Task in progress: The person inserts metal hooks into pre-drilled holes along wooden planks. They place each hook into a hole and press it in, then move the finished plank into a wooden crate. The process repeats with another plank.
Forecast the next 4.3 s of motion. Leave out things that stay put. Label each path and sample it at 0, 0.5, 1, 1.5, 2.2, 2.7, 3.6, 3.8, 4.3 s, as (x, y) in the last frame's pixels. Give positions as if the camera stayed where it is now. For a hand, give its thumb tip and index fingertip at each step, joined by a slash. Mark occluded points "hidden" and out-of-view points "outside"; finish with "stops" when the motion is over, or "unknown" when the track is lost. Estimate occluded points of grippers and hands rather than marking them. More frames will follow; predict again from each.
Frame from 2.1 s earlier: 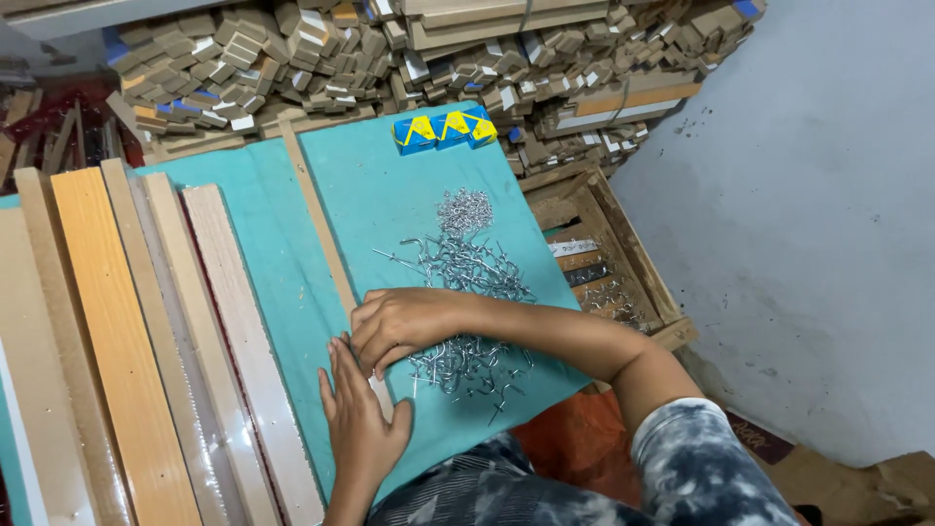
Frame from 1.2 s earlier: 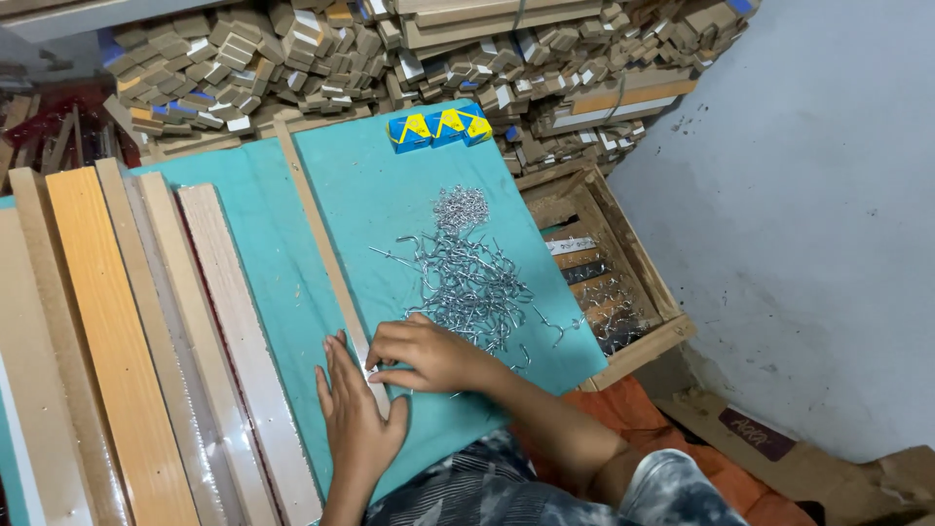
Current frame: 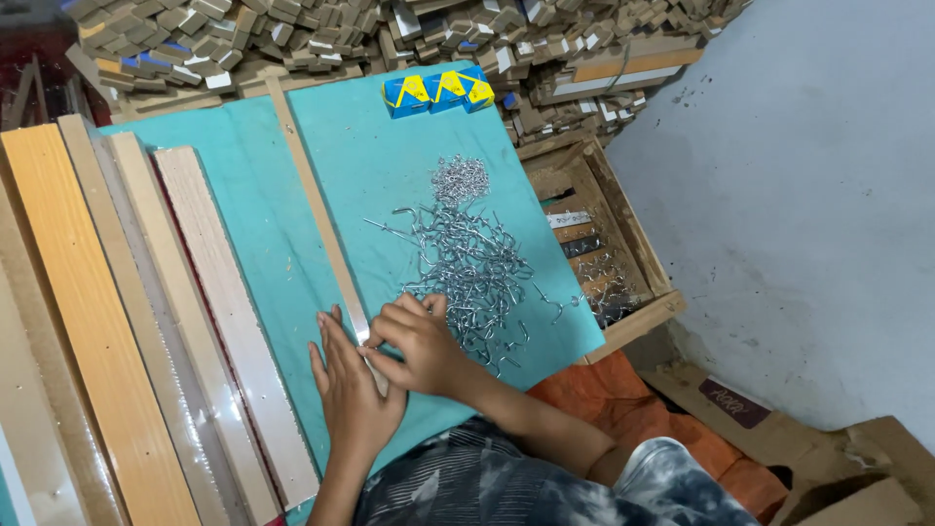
pale wood-grain plank: (326, 234) (329, 236) (327, 235) (327, 235) (312, 237) (307, 246) stops
left hand: (391, 365)/(328, 317) (398, 370)/(331, 316) (395, 366)/(327, 319) (396, 369)/(328, 320) (371, 376)/(319, 319) (391, 377)/(316, 324) (379, 382)/(312, 327) stops
right hand: (361, 346)/(377, 351) (373, 355)/(365, 353) (355, 349)/(379, 350) (364, 347)/(377, 348) (392, 241)/(395, 236) (413, 197)/(421, 196) (332, 235)/(327, 225) (334, 236)/(331, 230) (311, 242)/(316, 239)

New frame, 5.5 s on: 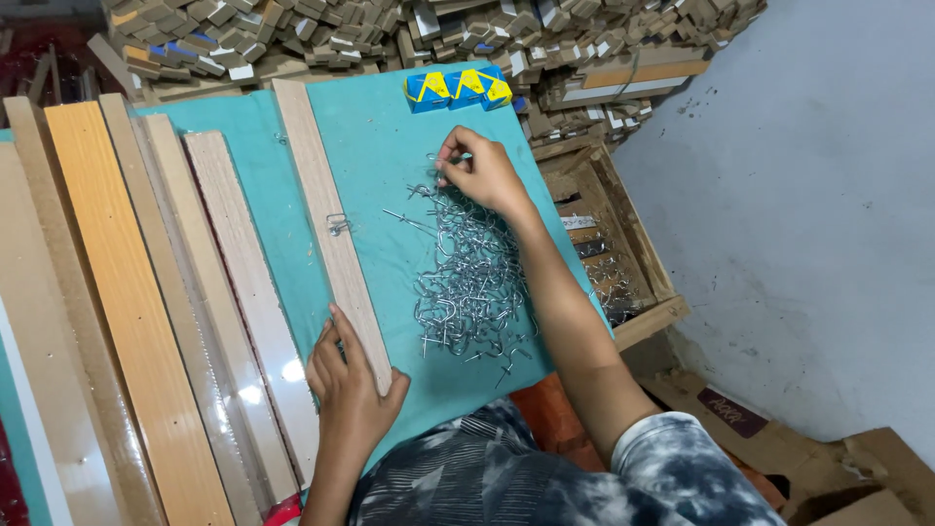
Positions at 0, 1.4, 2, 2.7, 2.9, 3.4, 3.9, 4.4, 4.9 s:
metal hook: (441, 165) (380, 300) (380, 301) (380, 301) (380, 301) (384, 301) (385, 299) (383, 301) (373, 303)
right hand: (438, 164)/(445, 161) (385, 301)/(379, 297) (385, 305)/(380, 300) (383, 306)/(381, 301) (383, 306)/(381, 302) (382, 306)/(378, 303) (384, 307)/(381, 300) (381, 304)/(378, 301) (367, 309)/(363, 312)

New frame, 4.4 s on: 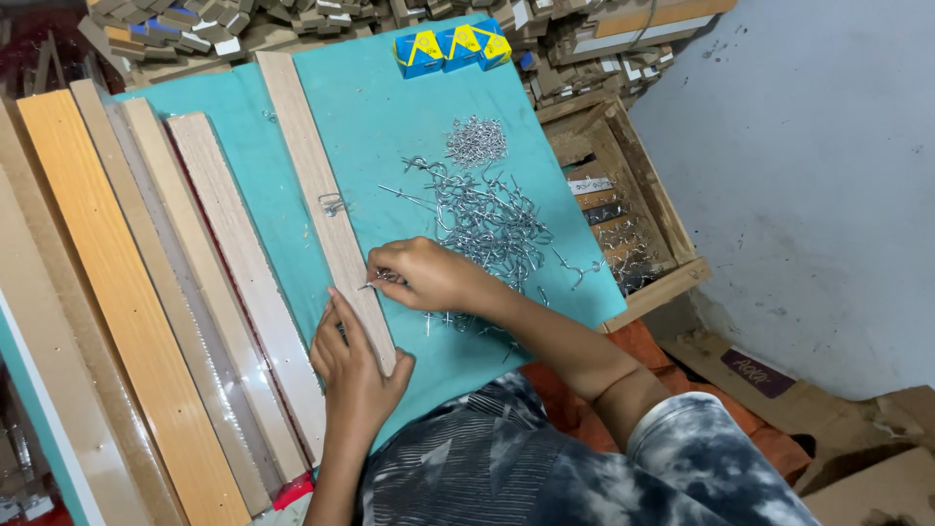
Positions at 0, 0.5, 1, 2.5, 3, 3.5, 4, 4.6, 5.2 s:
metal hook: (380, 281) (369, 285) (357, 291) stops
metal hook: hidden hidden hidden hidden hidden hidden (413, 186) (398, 313) (411, 342)
left hand: (397, 351)/(332, 293) (397, 352)/(331, 294) (394, 350)/(329, 294) (395, 350)/(328, 296) (394, 352)/(328, 297) (395, 353)/(328, 297) (396, 351)/(328, 295) (430, 373)/(347, 292) (422, 376)/(344, 288)
right hand: (377, 284)/(374, 281) (365, 290)/(360, 293) (375, 295)/(367, 273) (321, 134)/(319, 133) (325, 125)/(326, 133) (310, 140)/(294, 124) (415, 189)/(411, 188) (404, 318)/(393, 295) (413, 343)/(409, 341)

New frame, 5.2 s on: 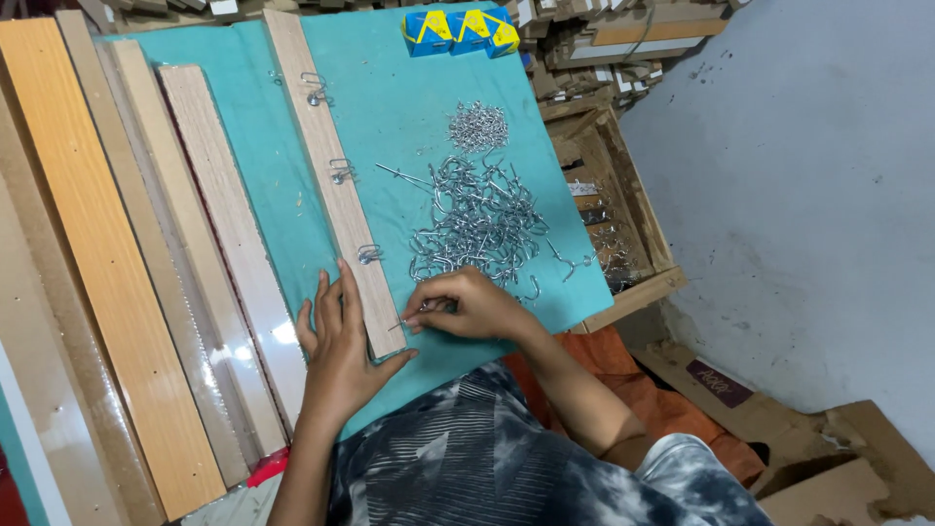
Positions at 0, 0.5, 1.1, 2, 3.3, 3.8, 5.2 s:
pale wood-grain plank: (336, 183) (335, 182) (336, 186) (333, 189) (337, 205) stops
metal hook: (411, 317) (400, 333) (386, 351) stops
metal hook: hidden hidden hidden (456, 119) (338, 62) (336, 65) (319, 43)
left hand: (413, 358)/(341, 260) (411, 357)/(342, 262) (412, 351)/(342, 269) (410, 353)/(339, 267) (410, 368)/(341, 280) stops
right hand: (409, 321)/(406, 318) (395, 335)/(392, 338) (428, 257)/(419, 241) (443, 126)/(458, 118) (329, 69)/(334, 53) (329, 69)/(327, 65) (321, 41)/(316, 41)

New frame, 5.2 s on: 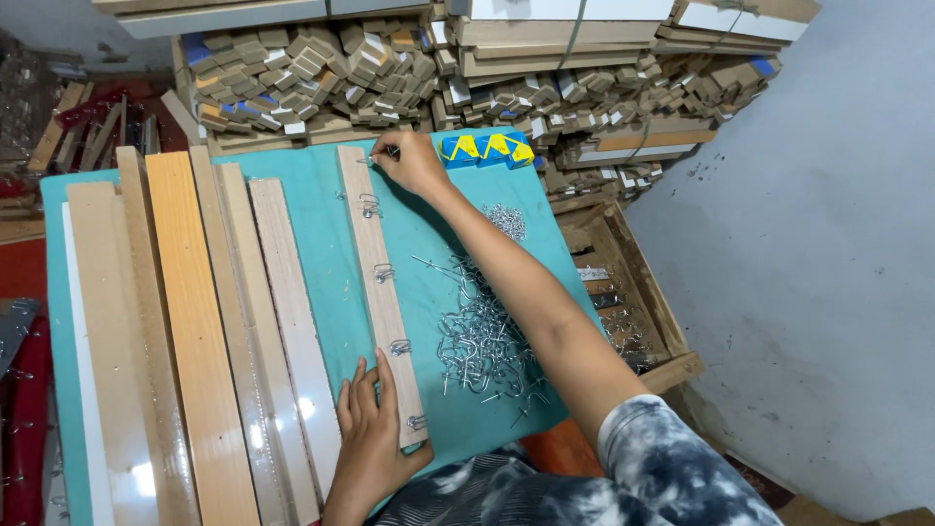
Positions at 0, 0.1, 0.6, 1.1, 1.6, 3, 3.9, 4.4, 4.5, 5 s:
metal hook: (374, 158) (373, 157) (367, 157) (360, 157) stops
right hand: (375, 155)/(371, 155) (372, 154)/(370, 155) (369, 145)/(359, 149) (358, 161)/(346, 158) (392, 177)/(380, 169) (381, 222)/(373, 213) (382, 221)/(375, 213) (358, 211)/(366, 211) stops

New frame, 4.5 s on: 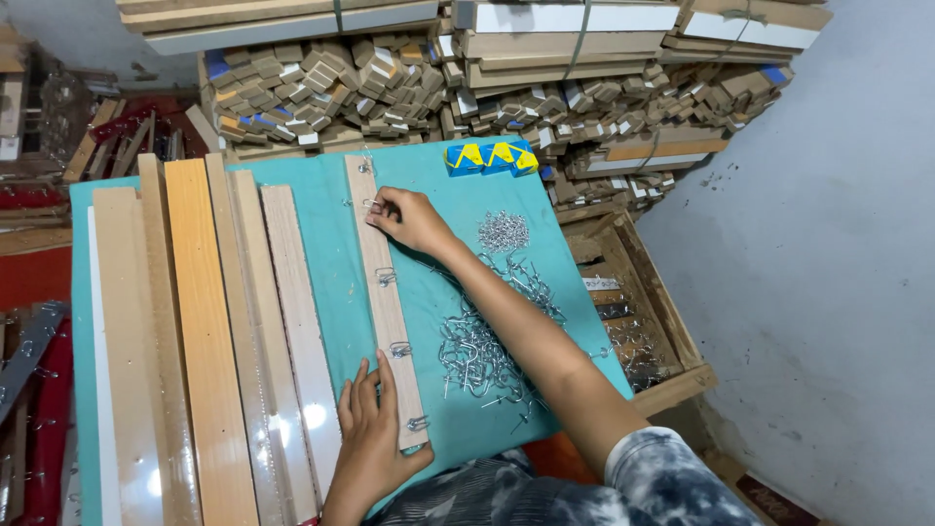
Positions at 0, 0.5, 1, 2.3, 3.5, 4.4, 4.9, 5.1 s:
pale wood-grain plank: (383, 292) (383, 293) (382, 291) (381, 294) (380, 294) (394, 277) (444, 271) (475, 261)
metal hook: (386, 276) (386, 276) (386, 276) (386, 276) (383, 270) (396, 259) (452, 249) (487, 238)
metal hook: (400, 349) (400, 349) (400, 349) (400, 349) (396, 343) (406, 342) (449, 328) (476, 313)
metal hook: (374, 209) (373, 207) (372, 212) (372, 210) (371, 208) (389, 186) (454, 180) (497, 175)
metal hook: (416, 424) (416, 424) (416, 424) (416, 424) (408, 422) (420, 428) (449, 413) (469, 394)
metal hook: (365, 165) (365, 165) (365, 165) (365, 165) (367, 165) (386, 129) (462, 128) (509, 126)
left hand: (435, 444)/(381, 352) (434, 442)/(380, 352) (430, 443)/(380, 353) (433, 442)/(378, 352) (427, 442)/(368, 352) (433, 444)/(379, 347) (459, 433)/(419, 328) (472, 421)/(437, 312)
right hand: (366, 219)/(376, 217) (369, 219)/(376, 215) (379, 228)/(375, 217) (378, 216)/(380, 206) (381, 226)/(379, 222) (403, 188)/(388, 196) (462, 169)/(449, 182) (503, 165)/(486, 174)

